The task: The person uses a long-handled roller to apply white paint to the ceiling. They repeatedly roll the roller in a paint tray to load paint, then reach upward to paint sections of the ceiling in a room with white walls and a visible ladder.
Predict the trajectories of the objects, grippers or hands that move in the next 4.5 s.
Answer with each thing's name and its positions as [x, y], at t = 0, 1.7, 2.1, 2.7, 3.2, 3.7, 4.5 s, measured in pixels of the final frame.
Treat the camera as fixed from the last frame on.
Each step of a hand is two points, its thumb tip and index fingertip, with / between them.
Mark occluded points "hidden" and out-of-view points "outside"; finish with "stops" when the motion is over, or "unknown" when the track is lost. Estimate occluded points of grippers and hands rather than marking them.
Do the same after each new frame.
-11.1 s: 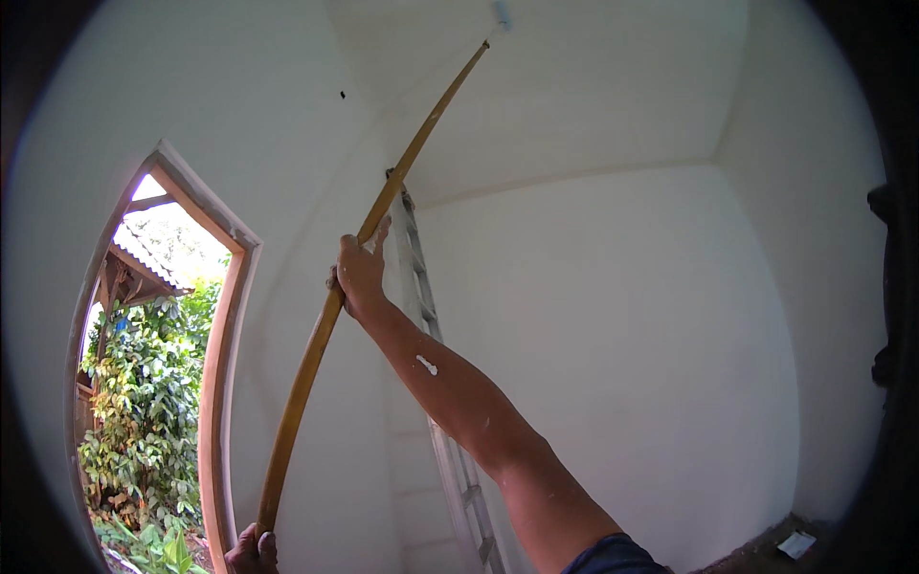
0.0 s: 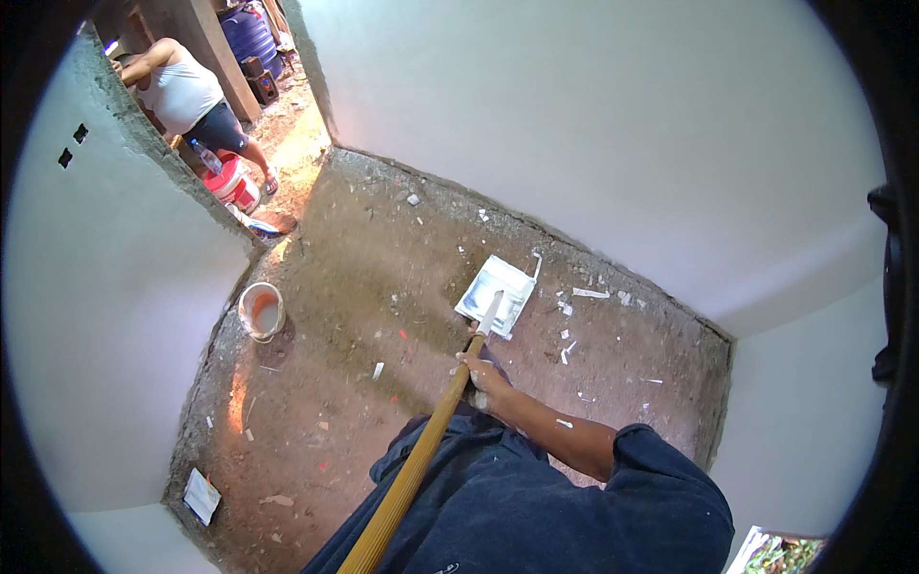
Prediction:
long-handled paint roller with yellow pole: [449, 402] [448, 400] [437, 405] [435, 397] [434, 397] [427, 405] [435, 413]
right hand: [455, 358]/[455, 365] [454, 351]/[453, 360] [443, 361]/[440, 374] [446, 351]/[443, 363] [447, 347]/[444, 360] [436, 357]/[434, 368] [443, 364]/[441, 375]

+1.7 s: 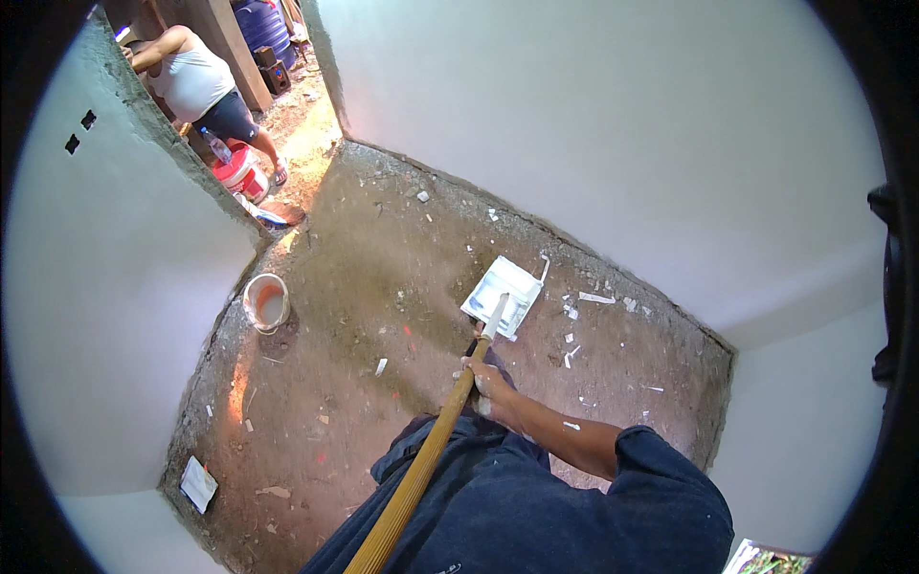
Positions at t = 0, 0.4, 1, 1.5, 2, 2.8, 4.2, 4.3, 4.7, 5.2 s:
long-handled paint roller with yellow pole: [452, 408] [442, 412] [440, 403] [439, 403] [431, 411] [439, 418] [723, 318] [729, 317] [813, 451] hidden
right hand: [461, 359]/[460, 367] [450, 368]/[446, 381] [453, 359]/[449, 370] [454, 355]/[451, 367] [443, 364]/[440, 375] [449, 371]/[446, 382] [688, 350]/[711, 324] [720, 395]/[712, 386] unknown

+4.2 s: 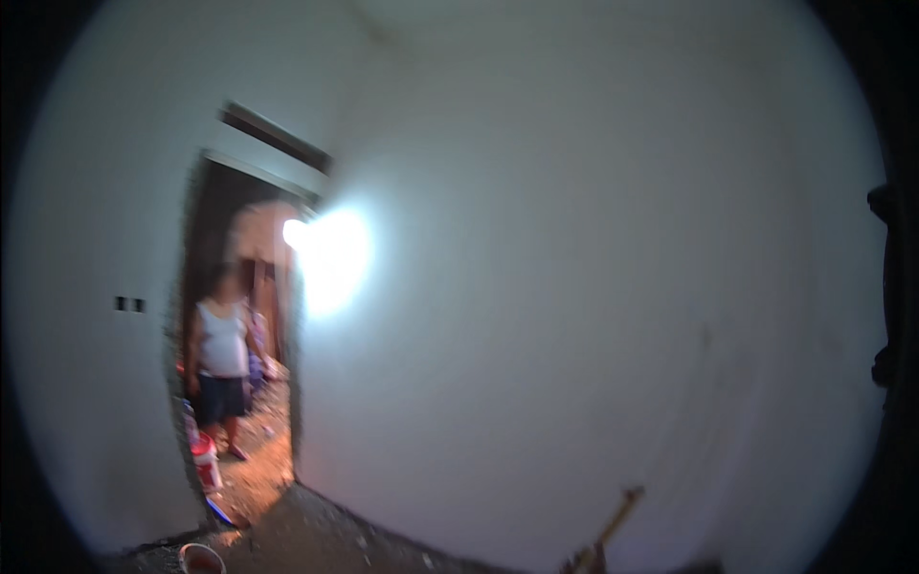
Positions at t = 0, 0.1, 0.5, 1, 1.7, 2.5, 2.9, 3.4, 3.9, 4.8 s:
long-handled paint roller with yellow pole: [610, 530] [612, 526] [746, 512] hidden hidden hidden hidden hidden hidden hidden
right hand: [567, 546]/[585, 531] [596, 549]/[592, 550] [771, 527]/[731, 553] unknown

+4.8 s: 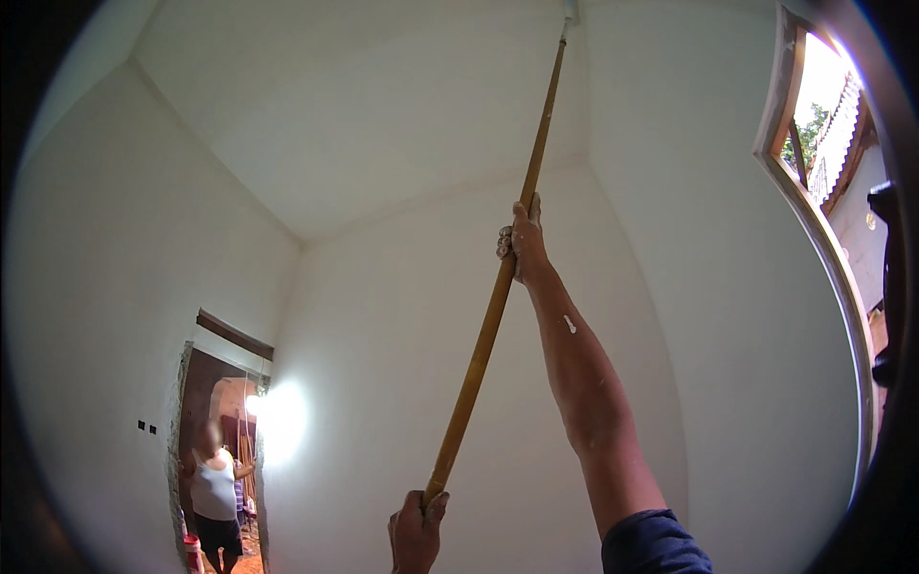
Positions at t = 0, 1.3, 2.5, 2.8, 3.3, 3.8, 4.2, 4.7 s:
long-handled paint roller with yellow pole: [531, 181] [536, 185] [524, 195] [511, 200] [501, 197] [488, 193] [479, 191] [476, 197]
left hand: [440, 495]/[434, 507] [445, 500]/[436, 511] [408, 505]/[404, 524] [393, 495]/[388, 516] [375, 505]/[377, 528] [367, 521]/[365, 534] [392, 525]/[393, 544] [402, 542]/[418, 556]
right hand: [517, 204]/[532, 198] [513, 203]/[529, 195] [493, 211]/[507, 204] [482, 212]/[496, 207] [469, 209]/[485, 205] [454, 210]/[473, 204] [440, 212]/[459, 205] [442, 217]/[459, 209]

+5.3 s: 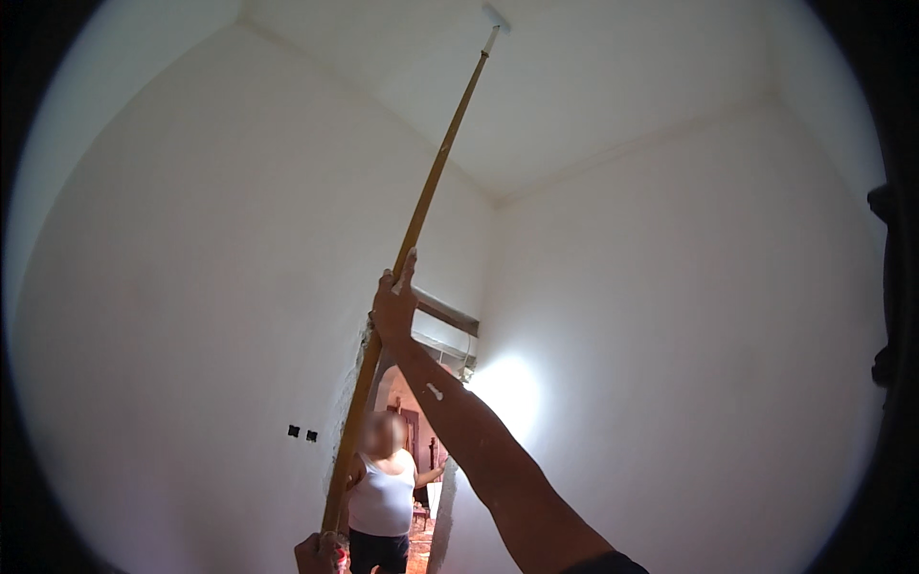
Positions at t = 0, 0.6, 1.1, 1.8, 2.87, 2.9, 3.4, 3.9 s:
long-handled paint roller with yellow pole: [408, 247] [519, 187] [566, 134] [564, 134] [558, 130] [553, 129] [484, 186] [435, 224]
left hand: [328, 533]/[341, 548] [374, 486]/[383, 503] [425, 491]/[434, 485] [478, 447]/[466, 413] [487, 389]/[471, 371] [479, 389]/[462, 372] [401, 429]/[403, 444] [356, 480]/[363, 488]
right hand: [384, 273]/[418, 249] [486, 205]/[519, 188] [538, 153]/[568, 141] [556, 140]/[579, 129] [561, 130]/[584, 113] [555, 130]/[576, 114] [473, 194]/[503, 174] [418, 237]/[447, 220]

